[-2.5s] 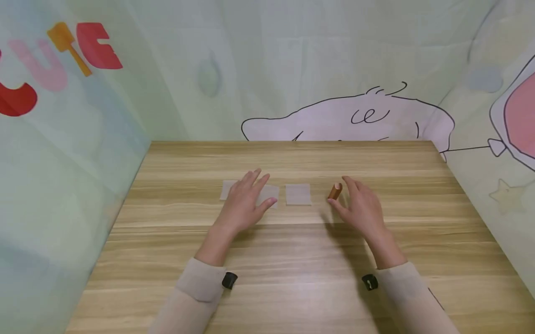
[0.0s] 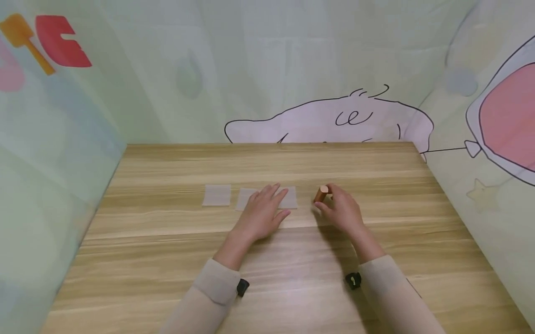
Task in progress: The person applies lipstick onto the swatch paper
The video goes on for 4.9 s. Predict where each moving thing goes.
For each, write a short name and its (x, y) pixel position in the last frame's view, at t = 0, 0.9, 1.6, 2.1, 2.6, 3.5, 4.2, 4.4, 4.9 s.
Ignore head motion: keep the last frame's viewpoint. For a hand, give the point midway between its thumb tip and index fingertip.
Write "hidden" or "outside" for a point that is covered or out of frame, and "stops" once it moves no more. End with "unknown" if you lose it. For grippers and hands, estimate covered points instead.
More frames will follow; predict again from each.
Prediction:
rose-gold lipstick tube: (318, 199) (318, 199) (319, 197) (319, 197) (320, 196) (316, 194) (310, 193) (307, 194) (303, 192)
rose-gold lipstick cap: (323, 192) (323, 192) (323, 191) (323, 192) (323, 190) (317, 187) (310, 186) (307, 188) (303, 185)
right hand: (308, 198) (307, 199) (305, 200) (305, 202) (306, 200) (302, 197) (295, 196) (291, 195) (289, 195)

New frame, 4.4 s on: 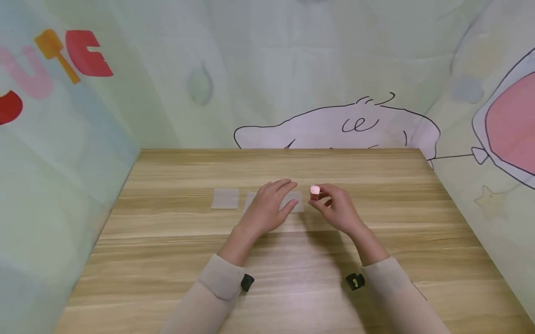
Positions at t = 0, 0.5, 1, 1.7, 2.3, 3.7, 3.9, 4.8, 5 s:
rose-gold lipstick tube: (314, 198) (311, 195) (308, 196) (300, 197) (290, 199) (275, 200) stops
rose-gold lipstick cap: (314, 191) (311, 189) (307, 190) (299, 191) (288, 193) (266, 197) (263, 198) (261, 201) (260, 202)
left hand: (287, 192) (282, 192) (279, 191) (274, 192) (268, 194) (252, 201) stops
right hand: (299, 199) (296, 198) (293, 197) (285, 198) (276, 203) (258, 205) stops

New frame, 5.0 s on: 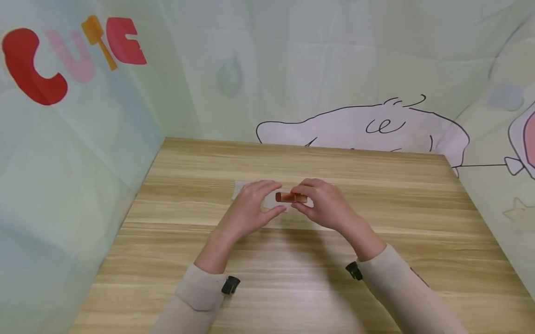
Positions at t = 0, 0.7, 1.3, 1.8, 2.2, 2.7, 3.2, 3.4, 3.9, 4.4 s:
rose-gold lipstick tube: (299, 199) (296, 201) (294, 202) (291, 204) (290, 205) (291, 206) (293, 200) stops
rose-gold lipstick cap: (283, 198) (280, 200) (277, 202) (274, 204) (273, 204) (270, 205) (263, 201) (262, 203) (257, 201) (252, 200)
left hand: (275, 197) (274, 199) (271, 201) (271, 204) (271, 205) (267, 207) (261, 203) (260, 204) (255, 203) (250, 202)
right hand: (282, 200) (278, 203) (277, 205) (273, 206) (272, 206) (276, 207) (283, 204) stops

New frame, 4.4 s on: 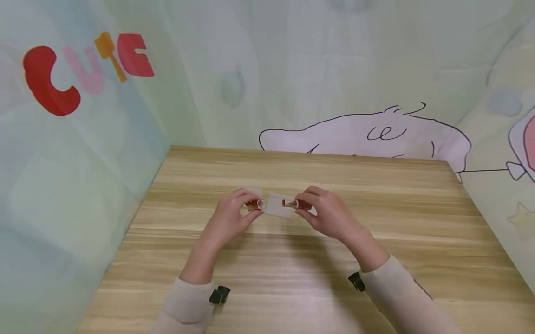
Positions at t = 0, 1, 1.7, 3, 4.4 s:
rose-gold lipstick cap: (255, 205) (233, 205) (210, 210) (189, 219) (193, 222)
left hand: (253, 207) (230, 207) (209, 210) (188, 217) (236, 204)

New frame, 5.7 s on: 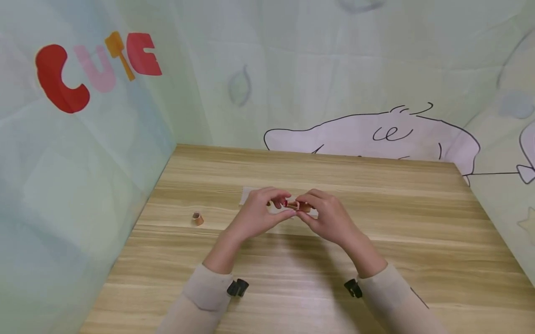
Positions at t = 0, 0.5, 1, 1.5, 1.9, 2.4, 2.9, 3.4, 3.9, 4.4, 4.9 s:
rose-gold lipstick tube: (297, 206) (294, 206) (292, 204) (292, 205) (293, 206) (291, 207) (288, 203) (289, 196) (293, 192) (290, 191) (288, 191)
left hand: (284, 204) (284, 205) (280, 205) (280, 206) (282, 208) (280, 209) (277, 205) (267, 198) (249, 196) (239, 194) (236, 195)
right hand: (285, 208) (282, 208) (282, 208) (284, 207) (286, 207) (287, 208) (281, 202) (281, 194) (285, 190) (282, 189) (281, 189)

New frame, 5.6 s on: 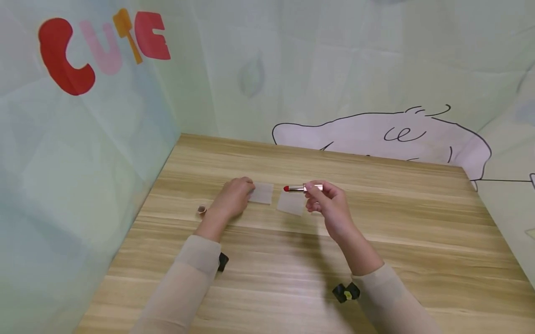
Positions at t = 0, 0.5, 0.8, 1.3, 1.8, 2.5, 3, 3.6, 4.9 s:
rose-gold lipstick tube: (303, 188) (302, 189) (302, 189) (284, 183) (275, 182) (271, 181) (269, 181) (270, 183) (272, 186)

